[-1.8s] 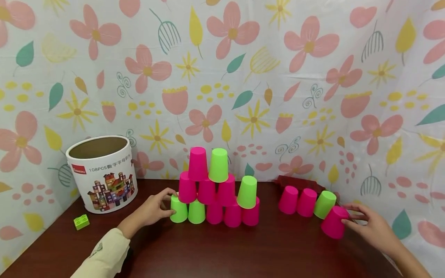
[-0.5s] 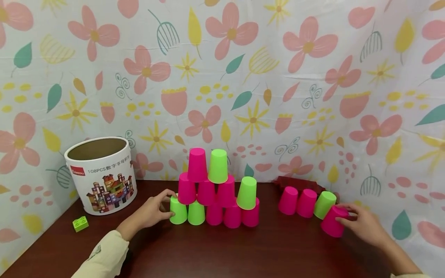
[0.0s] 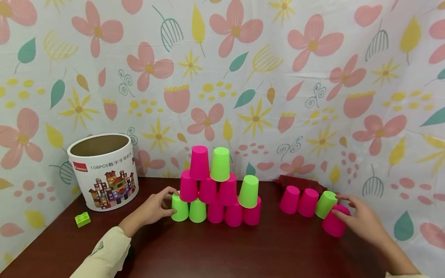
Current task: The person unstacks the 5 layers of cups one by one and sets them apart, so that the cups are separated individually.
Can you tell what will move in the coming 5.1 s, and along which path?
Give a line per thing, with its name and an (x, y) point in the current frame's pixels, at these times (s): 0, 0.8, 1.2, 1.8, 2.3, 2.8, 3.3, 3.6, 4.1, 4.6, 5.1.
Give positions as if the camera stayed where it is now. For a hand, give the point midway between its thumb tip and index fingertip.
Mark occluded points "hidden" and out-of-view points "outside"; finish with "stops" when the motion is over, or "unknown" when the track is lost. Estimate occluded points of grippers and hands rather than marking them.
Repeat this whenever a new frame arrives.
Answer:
green plastic cup: (220, 164) (220, 164) (220, 164) (220, 164) (221, 165) (235, 170) (259, 192) (274, 205) (299, 216) (312, 224) (315, 226)
right hand: (340, 205) (285, 184) (254, 173) (241, 164) (229, 161) (245, 165) (269, 188) (285, 200) (309, 212) (320, 218) (325, 221)

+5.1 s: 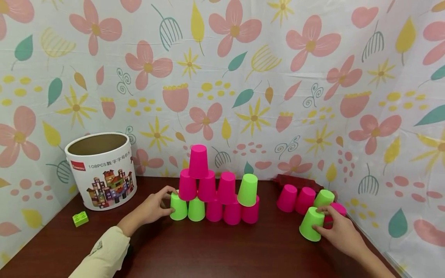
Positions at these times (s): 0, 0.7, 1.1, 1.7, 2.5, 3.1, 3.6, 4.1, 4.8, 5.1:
right hand: (322, 219) (327, 212) (324, 213) (326, 210) (328, 208) (311, 207) (282, 199) (260, 193) (235, 176) (218, 159)

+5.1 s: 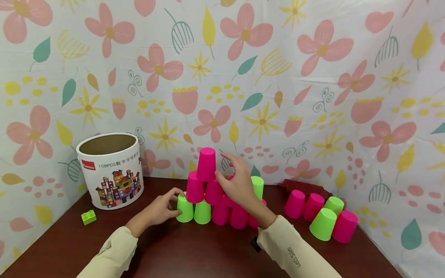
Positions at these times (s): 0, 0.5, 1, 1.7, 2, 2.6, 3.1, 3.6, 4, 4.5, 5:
pink plastic cup: (207, 164) (207, 164) (216, 169) (275, 207) (296, 218) (300, 227) (301, 227) (301, 226) (303, 221) (304, 219) (308, 220)
right hand: (226, 162) (216, 158) (225, 165) (286, 204) (305, 213) (307, 222) (310, 222) (296, 233) (298, 226) (301, 225) (293, 221)

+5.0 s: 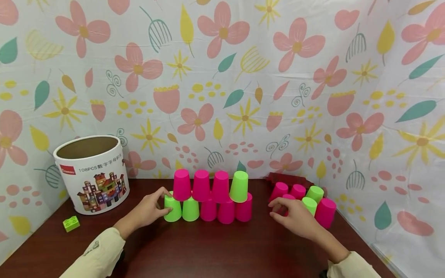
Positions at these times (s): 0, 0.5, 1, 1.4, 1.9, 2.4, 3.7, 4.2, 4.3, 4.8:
green plastic cup: (239, 186) (239, 186) (239, 187) (240, 187) (255, 177) (263, 180) (261, 193) stops
right hand: (277, 212) (263, 191) (245, 180) (247, 181) (265, 171) (271, 174) (271, 187) (272, 183) (272, 184) (263, 190)

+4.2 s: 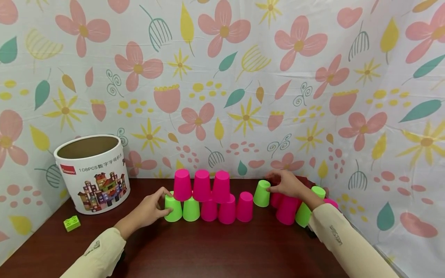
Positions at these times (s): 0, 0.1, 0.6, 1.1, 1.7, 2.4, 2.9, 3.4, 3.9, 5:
pink plastic cup: (245, 207) (245, 207) (245, 207) (244, 207) (250, 208) (264, 210) (265, 209) (264, 211) (267, 209) (270, 206)
right hand: (273, 183) (273, 184) (264, 190) (253, 198) (256, 201) (270, 203) (273, 200) (259, 199) (262, 198) (237, 184)

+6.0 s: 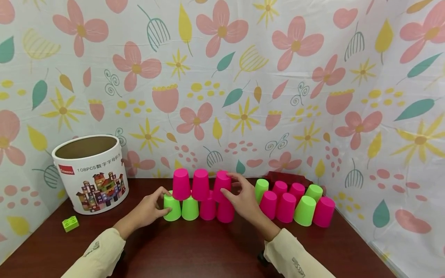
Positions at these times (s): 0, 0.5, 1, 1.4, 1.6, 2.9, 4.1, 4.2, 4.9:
pink plastic cup: (222, 186) (244, 193) (265, 209) (275, 216) stops
right hand: (231, 181) (252, 188) (273, 202) (282, 210) (284, 212) (288, 208) (241, 200) (237, 201) (233, 202)

